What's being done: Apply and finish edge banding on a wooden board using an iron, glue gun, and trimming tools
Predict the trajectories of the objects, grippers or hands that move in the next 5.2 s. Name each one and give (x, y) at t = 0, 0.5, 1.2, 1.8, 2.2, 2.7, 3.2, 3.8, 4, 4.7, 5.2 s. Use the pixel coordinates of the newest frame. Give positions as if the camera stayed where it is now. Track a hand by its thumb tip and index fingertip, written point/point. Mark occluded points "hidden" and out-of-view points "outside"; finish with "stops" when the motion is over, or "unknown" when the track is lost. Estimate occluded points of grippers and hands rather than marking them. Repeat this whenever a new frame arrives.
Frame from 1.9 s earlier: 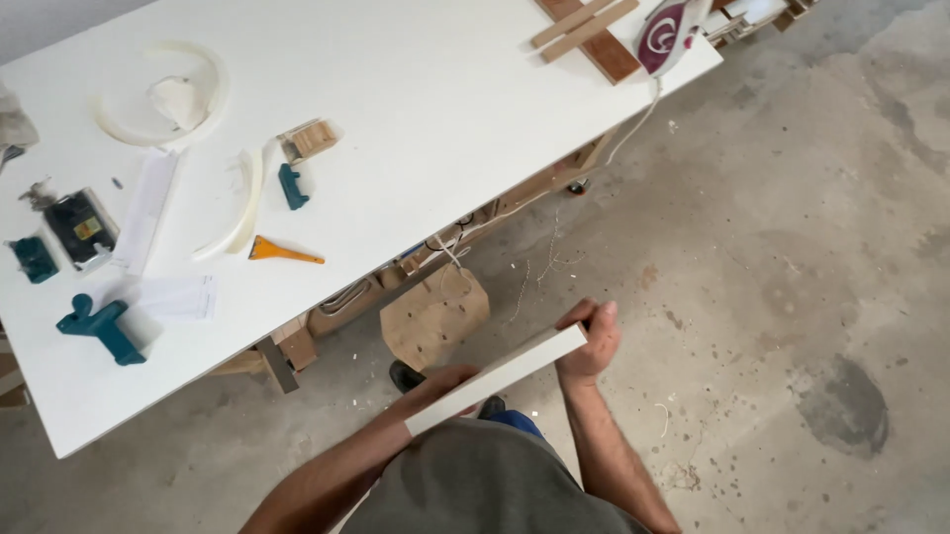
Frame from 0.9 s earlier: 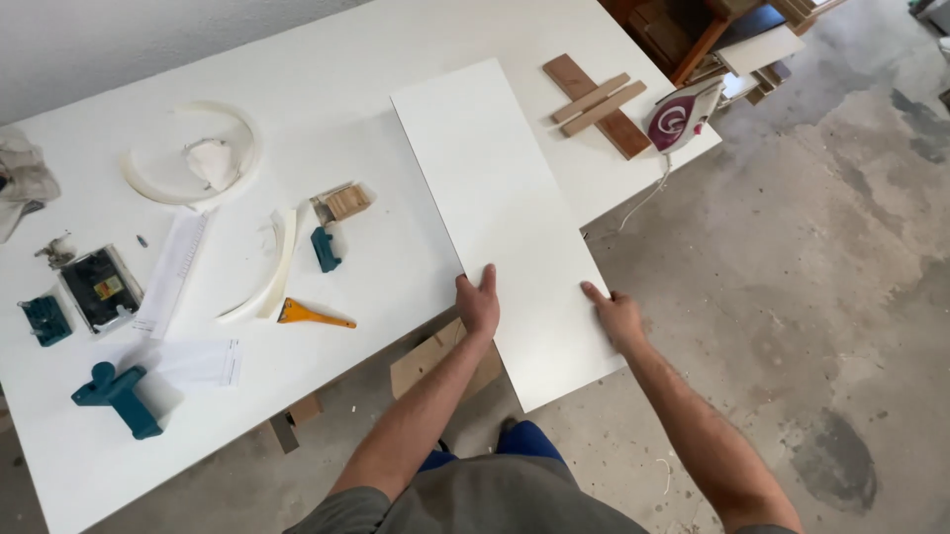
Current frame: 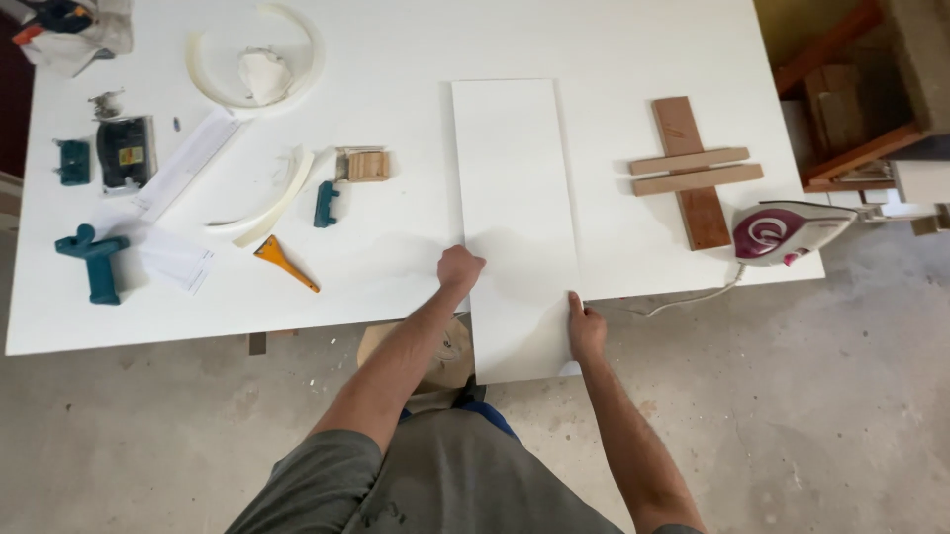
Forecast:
small teal edge trimmer: (325, 203) (325, 203) (325, 203) (325, 203) (325, 203) (325, 203) (325, 203) (325, 203) (324, 200) (462, 404) (468, 385)
tiny grey metal blade: (177, 123) (177, 123) (273, 177) (357, 223) hidden hidden hidden (161, 109) stops
left hand: (476, 264)/(470, 267) (448, 292)/(445, 291) (192, 130)/(187, 137) (355, 217)/(358, 219) (310, 240)/(317, 246) (269, 233)/(276, 240) (236, 173)/(238, 176) (200, 156)/(195, 140) (238, 216)/(241, 205) (532, 283)/(545, 262) (540, 284)/(552, 260)
right hand: (572, 295)/(571, 319) (575, 292)/(583, 310) (352, 280)/(356, 284) (352, 221)/(363, 211) (464, 216)/(470, 214) (461, 224)/(468, 224) (284, 245)/(291, 238) (300, 225)/(324, 220) (306, 201)/(337, 180) (469, 404)/(488, 402) (476, 384)/(500, 385)

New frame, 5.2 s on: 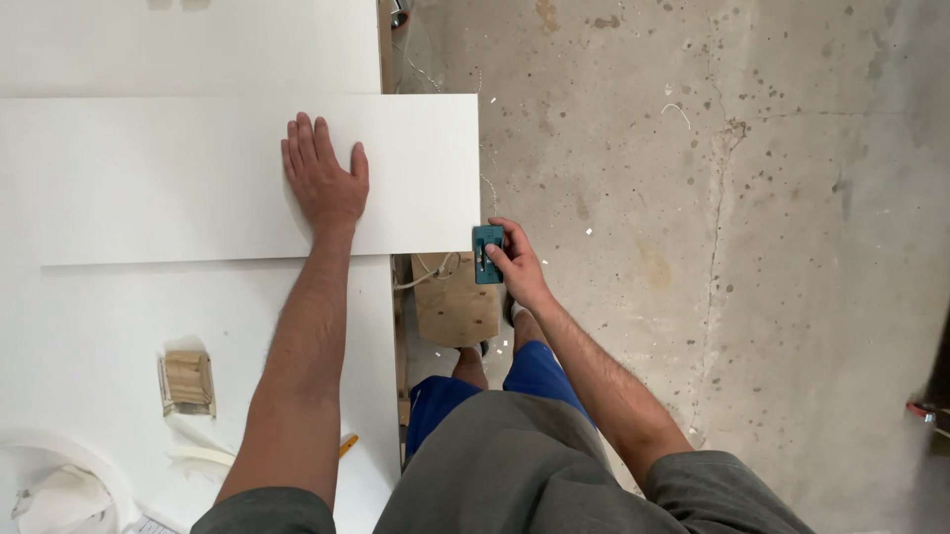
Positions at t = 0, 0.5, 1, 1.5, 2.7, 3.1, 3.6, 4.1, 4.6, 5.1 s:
small teal edge trimmer: (488, 254) (489, 244) (488, 133) (536, 117) (330, 372) (334, 364) stops
wooden sanding block: hidden hidden hidden hidden (184, 379) (355, 395) (453, 353) (483, 368) (468, 363) (544, 298)
left hand: (360, 145)/(323, 123) (367, 151)/(330, 118) (370, 156)/(334, 116) (369, 154)/(338, 117) (214, 381)/(180, 386) (330, 384)/(365, 361) (447, 373)/(438, 345) (440, 368)/(440, 330) (466, 360)/(445, 308) (492, 179)/(457, 150)
right hand: (487, 250)/(492, 218) (483, 237)/(491, 207) (482, 122)/(490, 96) (531, 96)/(542, 93) (313, 385)/(317, 353) (372, 402)/(344, 360) (463, 358)/(487, 315) (483, 372)/(488, 350) (478, 396)/(487, 366) (534, 320)/(548, 294)

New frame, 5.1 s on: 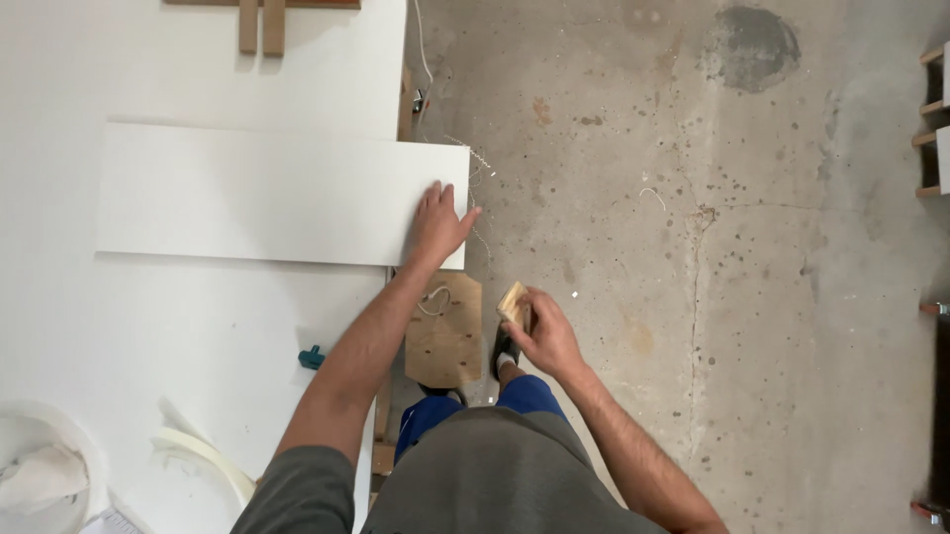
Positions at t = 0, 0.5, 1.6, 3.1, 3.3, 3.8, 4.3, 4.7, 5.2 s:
wooden sanding block: (514, 304) (498, 290) (472, 158) (461, 242) (466, 184) (474, 153) (462, 222) (465, 252) (459, 225)
left hand: (478, 210)/(452, 189) (414, 172)/(387, 144) (411, 189)/(386, 144) (407, 182)/(385, 143) stops
right hand: (505, 326)/(519, 304) (489, 307)/(497, 288) (466, 185)/(466, 167) (455, 248)/(449, 230) (460, 209)/(456, 190) (467, 180)/(469, 159) (457, 228)/(464, 202) (458, 260)/(461, 230) (454, 231)/(463, 208)

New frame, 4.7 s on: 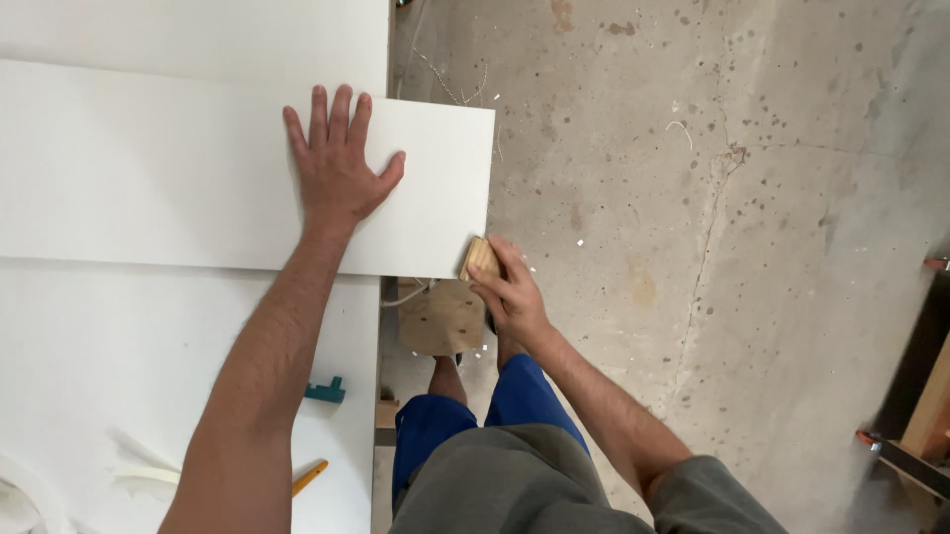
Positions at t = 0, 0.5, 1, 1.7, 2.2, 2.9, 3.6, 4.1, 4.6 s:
wooden sanding block: (479, 260) (472, 223) (470, 149) (401, 366) (348, 348) stops
orange scraper: (307, 479) (307, 479) (307, 479) (307, 479) (310, 480) (313, 480) (415, 360) (459, 327) (466, 307)
right hand: (470, 271)/(476, 236) (467, 238)/(479, 199) (458, 175)/(451, 170) (395, 381)/(392, 360) (306, 403)/(311, 422) (293, 416)/(284, 423) (419, 375)/(414, 360) (455, 331)/(442, 333) (463, 309)/(452, 316)

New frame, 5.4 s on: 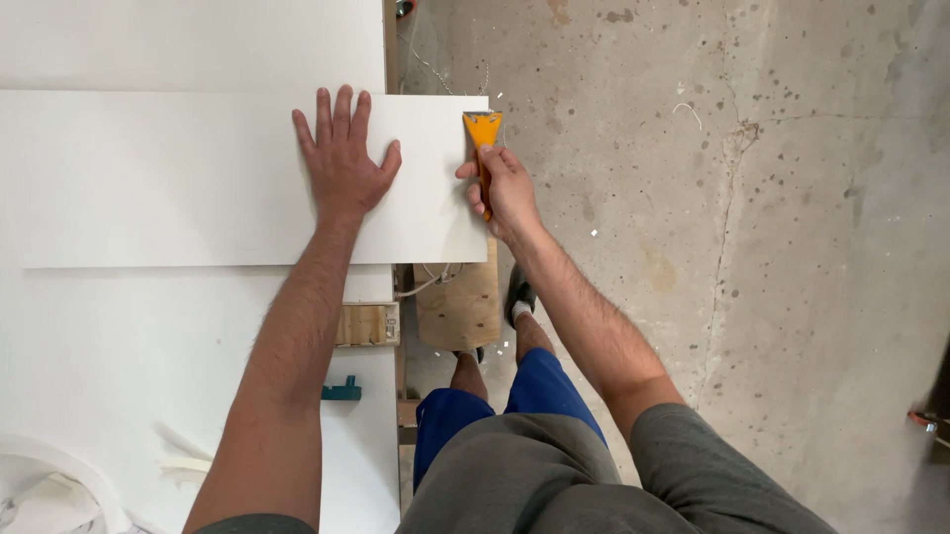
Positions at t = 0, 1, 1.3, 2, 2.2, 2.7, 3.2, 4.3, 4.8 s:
wooden sanding block: (367, 323) (367, 323) (367, 323) (414, 292) (501, 241) (487, 105) (478, 111) (485, 218) (484, 230)
orange scraper: (482, 144) (374, 368) (344, 431) stops
right hand: (487, 145)/(484, 155) (347, 440)/(337, 446) (342, 376)/(335, 371) (419, 315)/(413, 291) (501, 264)/(506, 237) (487, 144)/(486, 111) (479, 145)/(475, 115) (484, 233)/(481, 209) (485, 247)/(482, 224)

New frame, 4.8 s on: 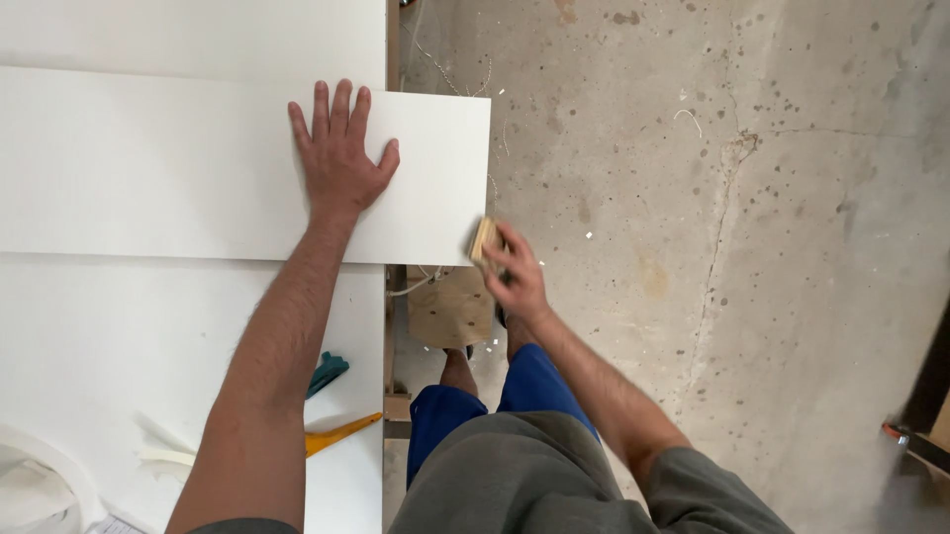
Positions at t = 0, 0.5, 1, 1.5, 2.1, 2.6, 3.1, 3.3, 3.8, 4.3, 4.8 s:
white laminated board: (242, 171) (242, 171) (242, 171) (242, 171) (242, 171) (242, 171) (242, 171) (236, 165) (217, 158) (189, 134) (230, 167)
wooden sanding block: (485, 242) (478, 244) (471, 206) (393, 316) (310, 347) stops
left hand: (392, 142)/(366, 93) (391, 142)/(365, 92) (394, 143)/(367, 93) (393, 142)/(366, 93) (395, 142)/(369, 92) (395, 142)/(371, 92) (392, 181)/(374, 142) (387, 268)/(369, 206) (252, 225)/(254, 196) (211, 100)/(141, 61) (295, 85)/(237, 105)
right hand: (484, 256)/(483, 233) (483, 256)/(479, 229) (477, 227)/(474, 198) (402, 342)/(389, 323) (489, 298)/(457, 246) (497, 300)/(471, 296) (467, 176)/(446, 163) (466, 172)/(443, 160) (466, 159)/(445, 148) (479, 169)/(482, 149) (460, 185)/(460, 175)

